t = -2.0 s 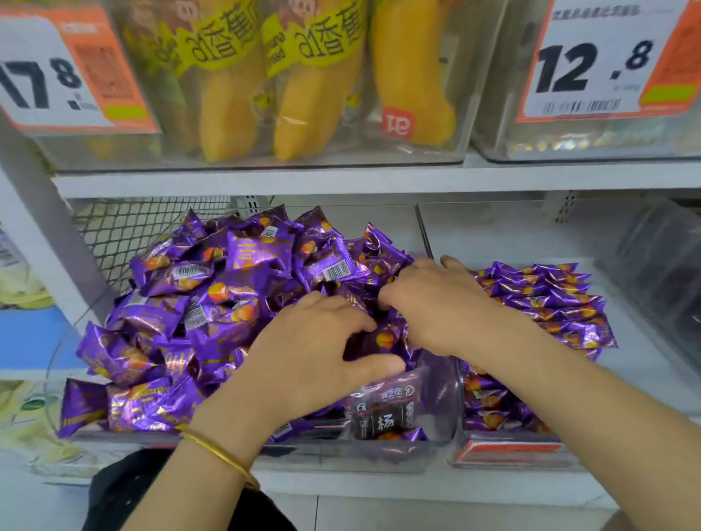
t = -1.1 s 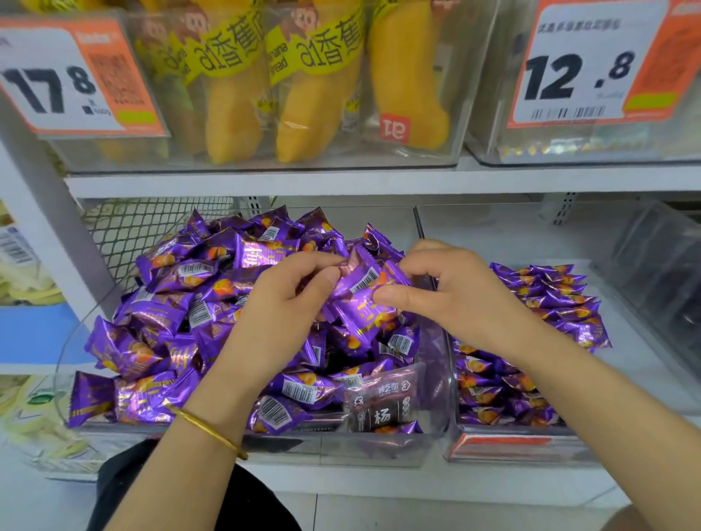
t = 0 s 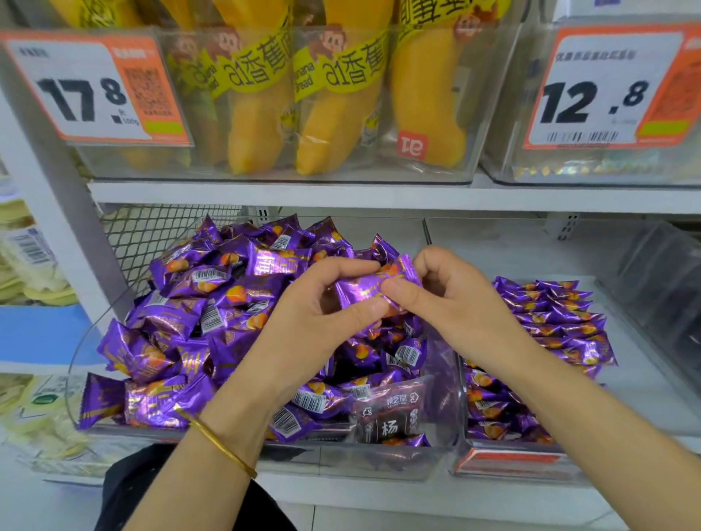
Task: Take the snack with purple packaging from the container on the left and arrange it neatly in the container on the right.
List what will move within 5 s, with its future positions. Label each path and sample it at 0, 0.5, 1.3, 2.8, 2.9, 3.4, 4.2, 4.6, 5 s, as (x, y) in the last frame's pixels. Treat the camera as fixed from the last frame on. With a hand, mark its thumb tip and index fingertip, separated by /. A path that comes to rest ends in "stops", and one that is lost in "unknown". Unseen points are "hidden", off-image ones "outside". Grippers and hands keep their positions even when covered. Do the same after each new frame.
purple snack packet: hidden hidden hidden (385, 271) (401, 273) (673, 281) (628, 355) (615, 356) (618, 357)
purple snack packet: (375, 287) (306, 254) (330, 276) (396, 290) (413, 290) (682, 299) (634, 370) (623, 371) (625, 372)
purple snack packet: hidden (369, 270) (412, 291) (396, 311) (413, 310) (672, 317) (629, 388) (619, 388) (622, 388)
left hand: (393, 307)/(386, 266) (319, 262)/(296, 226) (335, 285)/(336, 247) (391, 327)/(382, 256) (408, 329)/(401, 261) (527, 313)/(518, 258) (513, 323)/(529, 294) (521, 325)/(527, 300) (508, 325)/(524, 300)
right hand: (370, 289)/(405, 294) (362, 288)/(354, 234) (393, 325)/(399, 277) (393, 333)/(379, 247) (411, 333)/(397, 257) (659, 336)/(661, 281) (640, 403)/(615, 357) (628, 404)/(597, 347) (629, 407)/(613, 329)

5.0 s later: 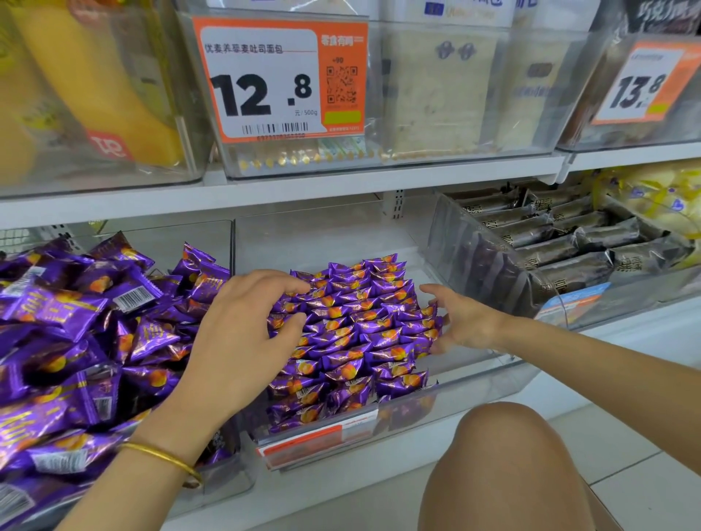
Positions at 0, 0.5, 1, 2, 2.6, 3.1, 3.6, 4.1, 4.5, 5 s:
purple snack packet: hidden hidden hidden (63, 365) (49, 367) outside outside hidden hidden hidden
purple snack packet: hidden hidden hidden hidden hidden (121, 310) outside outside outside outside
purple snack packet: hidden hidden hidden hidden hidden hidden hidden outside (33, 361) outside
left hand: (298, 314)/(311, 286) (303, 308)/(308, 287) (25, 344)/(39, 333) outside outside/(50, 330) outside outside outside outside outside
right hand: (428, 354)/(417, 291) (429, 335)/(427, 272) (138, 360)/(80, 350) (66, 376)/(84, 353) (32, 386)/(41, 369) (107, 332)/(131, 299) (17, 352)/outside outside (19, 383)/(52, 325) (2, 398)/outside

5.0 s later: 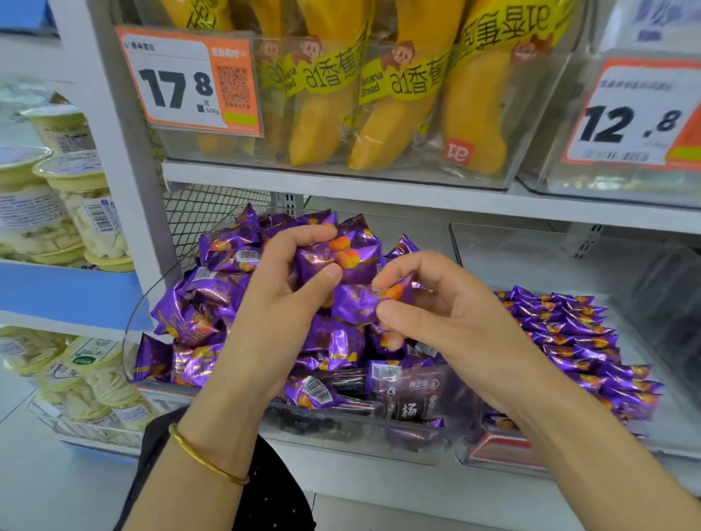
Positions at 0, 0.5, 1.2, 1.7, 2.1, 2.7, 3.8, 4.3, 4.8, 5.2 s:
purple snack packet: hidden (601, 300) outside (683, 417) (678, 435) (662, 431) (653, 414) (653, 414) (653, 414) hidden
purple snack packet: hidden (609, 316) outside (690, 430) (683, 449) (665, 445) (659, 433) (659, 433) (659, 433) hidden
purple snack packet: (340, 258) (613, 331) outside (696, 441) outside (672, 457) (683, 453) (683, 453) (683, 453) hidden
purple snack packet: (370, 301) (624, 348) outside outside (681, 479) (681, 479) (681, 479) (681, 479) (681, 479) hidden
left hand: (341, 268)/(340, 232) (639, 356)/(610, 300) outside/(685, 368) (644, 408)/(665, 402) (642, 400)/(654, 407) (645, 405)/(661, 419) (607, 393)/(593, 350) (611, 399)/(597, 357) (602, 369)/(597, 336) (409, 291)/(415, 274)
right hand: (373, 318)/(376, 293) (604, 363)/(634, 258) outside/(693, 369) outside/(678, 413) outside/(675, 411) outside/(692, 448) (655, 371)/(644, 354) (627, 363)/(628, 364) (664, 346)/(658, 331) (490, 300)/(491, 286)

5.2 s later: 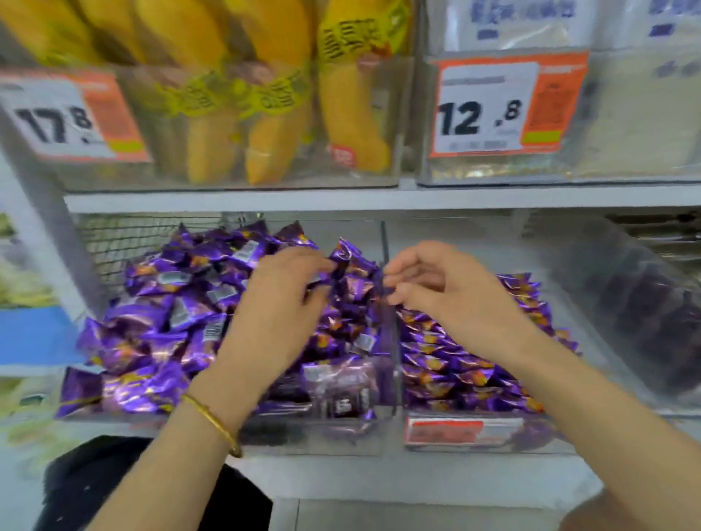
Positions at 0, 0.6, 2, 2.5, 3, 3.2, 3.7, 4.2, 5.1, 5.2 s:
purple snack packet: hidden (276, 299) (270, 271) (242, 249) hidden hidden hidden hidden (341, 266) (360, 264)
purple snack packet: hidden (321, 305) (291, 293) (235, 267) (236, 276) (238, 282) hidden hidden hidden hidden
purple snack packet: hidden hidden hidden (291, 299) (279, 303) (279, 293) (251, 282) (225, 267) (321, 287) (339, 284)
purple snack packet: hidden hidden hidden hidden hidden hidden hidden (263, 342) (358, 294) (374, 294)
left hand: (321, 293)/(332, 274) (286, 299)/(278, 280) (266, 267)/(282, 269) (237, 269)/(235, 250) (238, 275)/(232, 248) (251, 284)/(253, 260) (259, 297)/(258, 263) (235, 278)/(223, 249) (332, 337)/(344, 258) (359, 332)/(363, 254)
right hand: (394, 291)/(385, 279) (324, 316)/(304, 297) (306, 310)/(283, 279) (285, 309)/(279, 276) (274, 323)/(278, 298) (290, 298)/(274, 275) (267, 287)/(258, 258) (259, 352)/(270, 330) (368, 314)/(355, 278) (383, 314)/(366, 277)

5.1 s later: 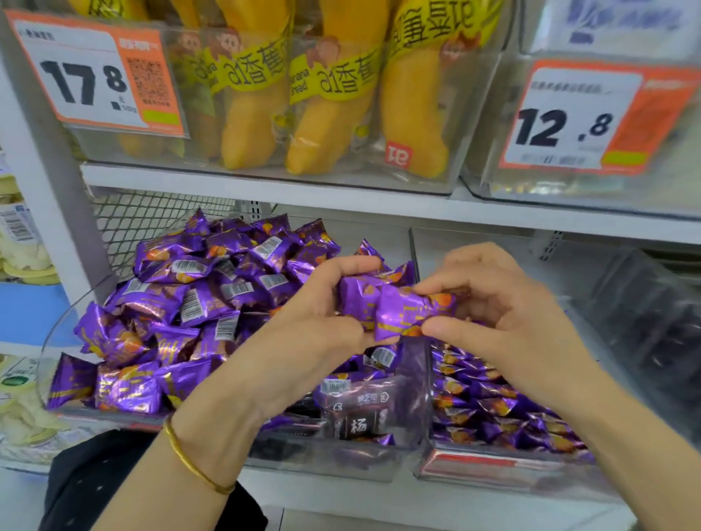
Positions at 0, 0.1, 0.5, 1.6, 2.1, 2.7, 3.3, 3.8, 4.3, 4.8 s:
purple snack packet: (389, 276) (411, 276) (535, 300) (626, 291) (601, 294) (570, 307) (568, 306) (570, 307) (587, 307) hidden
purple snack packet: hidden hidden (538, 315) (623, 301) (600, 305) (571, 317) (569, 317) (572, 319) (590, 319) hidden
purple snack packet: (364, 297) (385, 296) (542, 332) (619, 311) (600, 315) (574, 325) (571, 327) (575, 330) (594, 330) hidden
purple snack packet: (412, 311) (428, 312) (538, 351) (610, 319) (602, 328) (577, 336) (574, 340) (578, 340) (597, 341) hidden
left hand: (376, 356)/(388, 267) (410, 354)/(409, 265) (546, 379)/(505, 257) (622, 338)/(614, 293) (577, 324)/(579, 281) (547, 315)/(560, 286) (564, 319)/(564, 302) (565, 322)/(561, 301) (560, 321)/(555, 296) (397, 284)/(399, 277)
right hand: (421, 335)/(410, 293) (440, 337)/(423, 293) (538, 394)/(511, 264) (623, 342)/(604, 294) (616, 337)/(599, 292) (579, 339)/(570, 309) (594, 336)/(580, 309) (597, 330)/(582, 312) (632, 320)/(609, 300) (456, 290)/(448, 273)

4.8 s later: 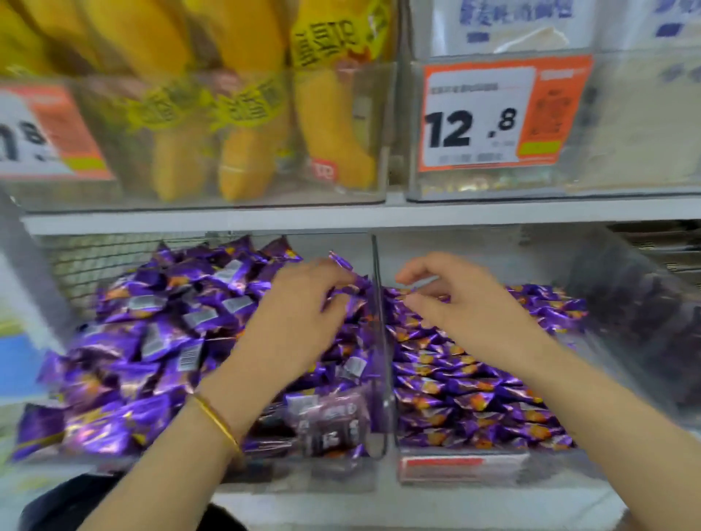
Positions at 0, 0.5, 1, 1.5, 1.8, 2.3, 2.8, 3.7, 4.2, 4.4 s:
purple snack packet: hidden (357, 283) (354, 289) (298, 275) (326, 298) (316, 297) (323, 294) (352, 289) (633, 292) (603, 311)
purple snack packet: hidden hidden hidden (342, 275) (366, 263) (341, 283) (340, 275) (381, 302) (614, 297) (596, 324)
left hand: (346, 295)/(353, 287) (355, 310)/(357, 259) (350, 299)/(355, 274) (332, 280)/(328, 273) (316, 296)/(328, 295) (316, 297)/(329, 286) (323, 299)/(334, 284) (377, 311)/(375, 269) (560, 300)/(553, 271) (551, 346)/(545, 324)
right hand: (405, 293)/(395, 278) (396, 283)/(381, 267) (401, 285)/(386, 267) (332, 290)/(352, 248) (359, 281)/(377, 257) (348, 292)/(347, 258) (350, 285)/(342, 265) (374, 339)/(360, 281) (622, 325)/(607, 282) (610, 339)/(600, 305)

